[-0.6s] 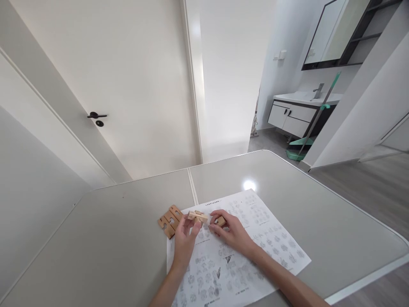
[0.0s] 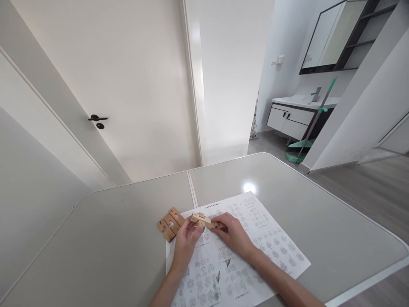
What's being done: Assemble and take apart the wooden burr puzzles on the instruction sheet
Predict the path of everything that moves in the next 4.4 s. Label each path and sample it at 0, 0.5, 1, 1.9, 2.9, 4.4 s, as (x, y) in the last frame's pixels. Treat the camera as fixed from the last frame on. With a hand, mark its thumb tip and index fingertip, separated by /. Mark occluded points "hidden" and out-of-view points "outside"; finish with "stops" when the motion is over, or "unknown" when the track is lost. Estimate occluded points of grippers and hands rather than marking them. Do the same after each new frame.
light wooden burr puzzle: (203, 222) (207, 225) (208, 226) (212, 230) (209, 239) (189, 220)
left hand: (201, 224)/(201, 216) (210, 232)/(204, 218) (211, 235)/(205, 219) (215, 244)/(207, 232) (220, 249)/(213, 229) (167, 219)/(163, 213)
right hand: (213, 228)/(211, 224) (213, 231)/(210, 223) (216, 226)/(210, 226) (226, 222)/(222, 217) (215, 229)/(225, 242) (215, 227)/(221, 238)

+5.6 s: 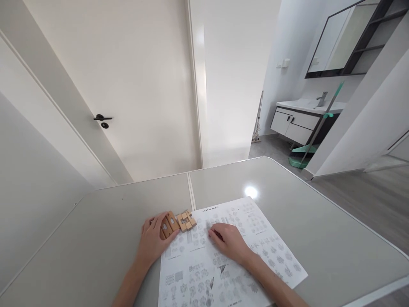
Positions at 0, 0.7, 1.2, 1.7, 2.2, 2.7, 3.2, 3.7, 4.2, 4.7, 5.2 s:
brown wooden cross puzzle: (169, 225) (169, 226) (169, 227) (169, 229) (167, 229) (167, 230) (193, 238) (214, 230) (216, 228) (221, 225) (221, 231)
left hand: (175, 230)/(169, 214) (175, 231)/(169, 216) (175, 233)/(170, 216) (176, 234)/(170, 217) (174, 235)/(168, 217) (173, 236)/(167, 216) (200, 251)/(195, 218) (211, 232)/(203, 213) (211, 231)/(204, 244) (211, 232)/(208, 250) (210, 234)/(198, 247)
right hand: (212, 230)/(217, 242) (212, 231)/(217, 242) (212, 232)/(219, 244) (212, 233)/(220, 244) (212, 233)/(219, 245) (210, 234)/(216, 246) (209, 229)/(199, 226) (214, 221)/(207, 220) (216, 220)/(209, 218) (226, 208)/(219, 217) (223, 212)/(212, 217)

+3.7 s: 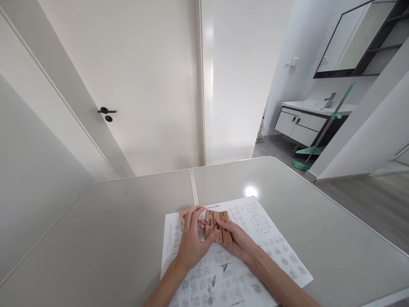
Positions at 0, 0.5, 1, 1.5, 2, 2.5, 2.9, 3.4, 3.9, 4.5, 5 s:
brown wooden cross puzzle: (217, 227) (219, 225) (225, 223) (224, 229) (220, 230) (215, 221) (217, 221) (215, 217) (215, 217) (214, 219) (211, 220)
left hand: (214, 229)/(206, 210) (214, 228)/(206, 241) (214, 229)/(210, 247) (213, 231)/(201, 243) (214, 232)/(203, 245) (207, 223)/(207, 236) (207, 223)/(209, 235) (205, 221)/(205, 234) (205, 221)/(206, 232) (205, 222)/(206, 233) (206, 222)/(209, 231)
right hand: (217, 218)/(209, 217) (220, 217)/(212, 215) (229, 205)/(222, 214) (226, 209)/(215, 214) (225, 213)/(216, 214) (221, 214)/(214, 220) (222, 214)/(214, 207) (222, 216)/(215, 212) (222, 216)/(219, 221) (220, 219)/(223, 231) (215, 224)/(218, 235)

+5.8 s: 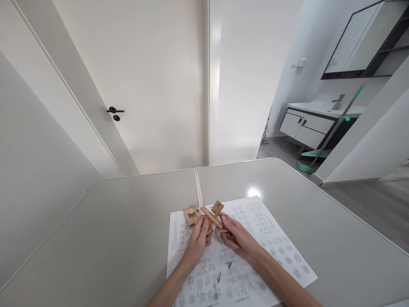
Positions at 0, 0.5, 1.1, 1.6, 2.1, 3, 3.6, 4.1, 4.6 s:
brown wooden cross puzzle: (213, 217) (218, 220) (232, 234) (235, 238) (235, 240) (234, 239) (228, 234) (226, 235) (216, 242)
left hand: (209, 219)/(212, 227) (212, 222)/(210, 232) (223, 234)/(223, 243) (228, 240)/(224, 250) (228, 239)/(224, 250) (226, 236)/(226, 247) (219, 227)/(221, 235) (216, 223)/(217, 231) (213, 221)/(211, 235)
right hand: (223, 216)/(216, 220) (239, 203)/(233, 209) (239, 204)/(235, 213) (232, 207)/(232, 219) (228, 214)/(231, 222) (227, 215)/(226, 224) (225, 220)/(224, 227) (223, 224)/(227, 231) (224, 239)/(223, 250)

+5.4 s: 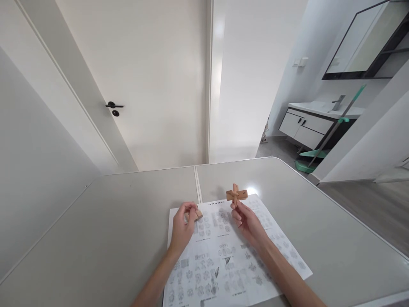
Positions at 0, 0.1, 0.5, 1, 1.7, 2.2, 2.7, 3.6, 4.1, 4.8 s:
light wooden burr puzzle: (194, 214) (193, 210) (194, 213) (197, 216) (212, 228) (211, 226) (212, 219) stops
brown wooden cross puzzle: (236, 195) (243, 196) (249, 199) stops
left hand: (195, 208)/(197, 209) (195, 209)/(193, 204) (202, 221)/(193, 201) (202, 220)/(196, 203) (220, 243)/(215, 216) (209, 239)/(207, 216) (213, 230)/(209, 208) (216, 234)/(211, 212) (216, 235)/(211, 212) (216, 238)/(212, 215)
right hand: (238, 202)/(236, 206) (241, 201)/(241, 201) (246, 201)/(247, 198) (249, 199)/(249, 197) (225, 213)/(227, 215) (219, 239)/(216, 217) (226, 216)/(218, 205) (218, 222)/(214, 217) stops

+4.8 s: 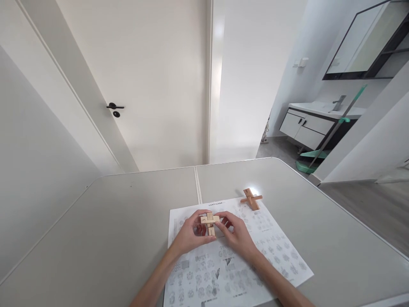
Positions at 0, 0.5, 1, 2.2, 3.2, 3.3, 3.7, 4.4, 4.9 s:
light wooden burr puzzle: (210, 222) (206, 217) (204, 214) (208, 224) (211, 226) (212, 227) (210, 227) (215, 217) (237, 198)
left hand: (216, 238)/(212, 216) (212, 228)/(206, 210) (208, 221)/(201, 204) (208, 219)/(212, 216) (220, 242)/(216, 219) (221, 245)/(218, 221) (220, 241)/(217, 220) (218, 235)/(210, 208) (212, 221)/(209, 214)
right hand: (218, 221)/(215, 220) (216, 220)/(216, 217) (214, 236)/(214, 231) (215, 227)/(220, 222) (218, 223)/(219, 222) (217, 226)/(218, 223) (218, 222)/(213, 225) (224, 210)/(223, 230) (232, 203)/(230, 209)

